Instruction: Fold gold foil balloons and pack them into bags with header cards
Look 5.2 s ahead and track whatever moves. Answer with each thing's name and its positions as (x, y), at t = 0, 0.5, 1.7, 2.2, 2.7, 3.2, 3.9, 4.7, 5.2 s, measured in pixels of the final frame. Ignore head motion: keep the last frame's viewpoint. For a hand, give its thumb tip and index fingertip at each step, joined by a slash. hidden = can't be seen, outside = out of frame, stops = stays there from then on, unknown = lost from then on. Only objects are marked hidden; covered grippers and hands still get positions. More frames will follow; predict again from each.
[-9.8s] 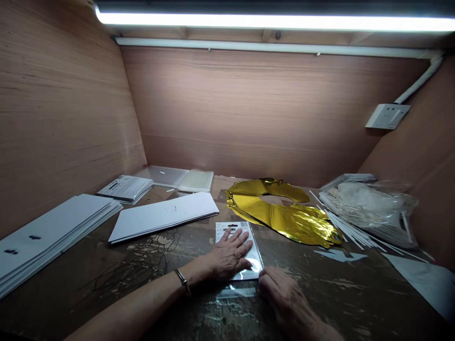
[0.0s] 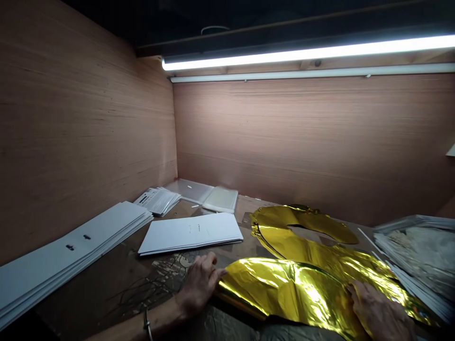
gold foil balloon: (288, 290) (288, 290) (288, 290) (286, 291) (296, 293) (275, 285) (258, 273) (249, 309) (253, 292)
left hand: (223, 271)/(219, 270) (261, 323)/(277, 307) outside/(265, 304) (230, 306)/(250, 291) (234, 311)/(247, 294) (236, 310)/(247, 291) (220, 294)/(218, 296) (274, 304)/(274, 269) (250, 248)/(255, 237)
right hand: (352, 293)/(352, 298) (354, 290)/(351, 294) (352, 301)/(358, 293) (351, 304)/(362, 307) (388, 309)/(373, 294) (317, 285)/(306, 258) (243, 291)/(231, 275) unknown

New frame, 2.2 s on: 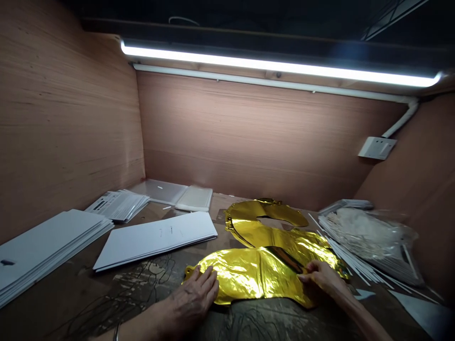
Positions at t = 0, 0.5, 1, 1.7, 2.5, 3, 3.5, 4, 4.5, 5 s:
gold foil balloon: (255, 275) (262, 274) (245, 271) (230, 264) (222, 299) (226, 282) (229, 283) (221, 276) stops
left hand: (204, 301)/(223, 283) (208, 304)/(221, 286) (210, 303)/(220, 283) (194, 292)/(192, 295) (244, 288)/(245, 257) (223, 242)/(228, 231) outside/(235, 283) (237, 310)/(245, 290) (209, 285)/(218, 300) (206, 291)/(210, 305)
right hand: (301, 273)/(309, 274) (324, 271)/(315, 262) (277, 263)/(269, 243) (216, 284)/(205, 271) unknown

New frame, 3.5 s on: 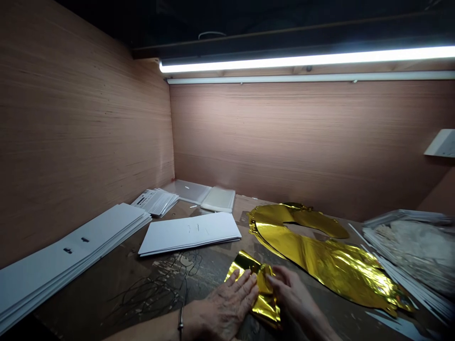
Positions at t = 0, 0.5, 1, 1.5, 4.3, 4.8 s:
gold foil balloon: (255, 286) (245, 277) (247, 275) (246, 274) hidden hidden
white folding header card: (191, 231) (191, 231) (191, 231) (191, 231) (203, 226) (232, 298)
left hand: outside/(261, 287) (263, 315)/(271, 297) (235, 284)/(243, 301) (231, 290)/(235, 303) (186, 243)/(195, 239) (209, 318)/(223, 296)
right hand: (266, 272)/(261, 264) (262, 295)/(252, 271) (272, 305)/(255, 289) (262, 296)/(255, 293) unknown

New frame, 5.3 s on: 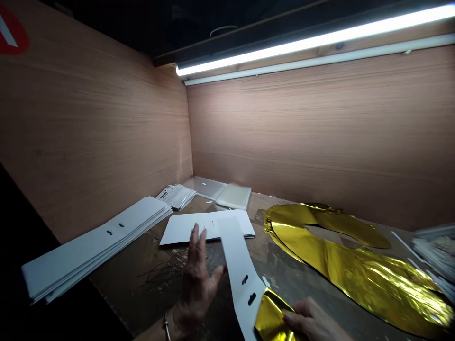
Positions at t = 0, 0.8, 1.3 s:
gold foil balloon: (274, 319) (273, 337) hidden
white folding header card: (246, 284) (251, 295) (281, 333)
left hand: (218, 261)/(213, 236) (245, 286)/(251, 279) outside/(286, 323)
right hand: (285, 312)/(290, 321) (284, 319)/(289, 326) (303, 315)/(299, 314)

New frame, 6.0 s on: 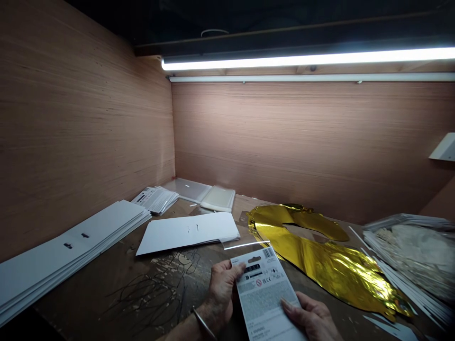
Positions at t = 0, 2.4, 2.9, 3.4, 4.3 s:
white folding header card: (267, 298) (259, 263) (259, 265) (258, 258) (259, 261)
clear plastic bag: (259, 279) (263, 271) (264, 275) (261, 262) (262, 267)
white plastic straw: hidden hidden (443, 308) (388, 299) (285, 282)
left hand: (249, 261)/(246, 266) (268, 268)/(258, 263) (265, 302)/(266, 273) (262, 277)/(262, 278) (268, 287)/(269, 286)

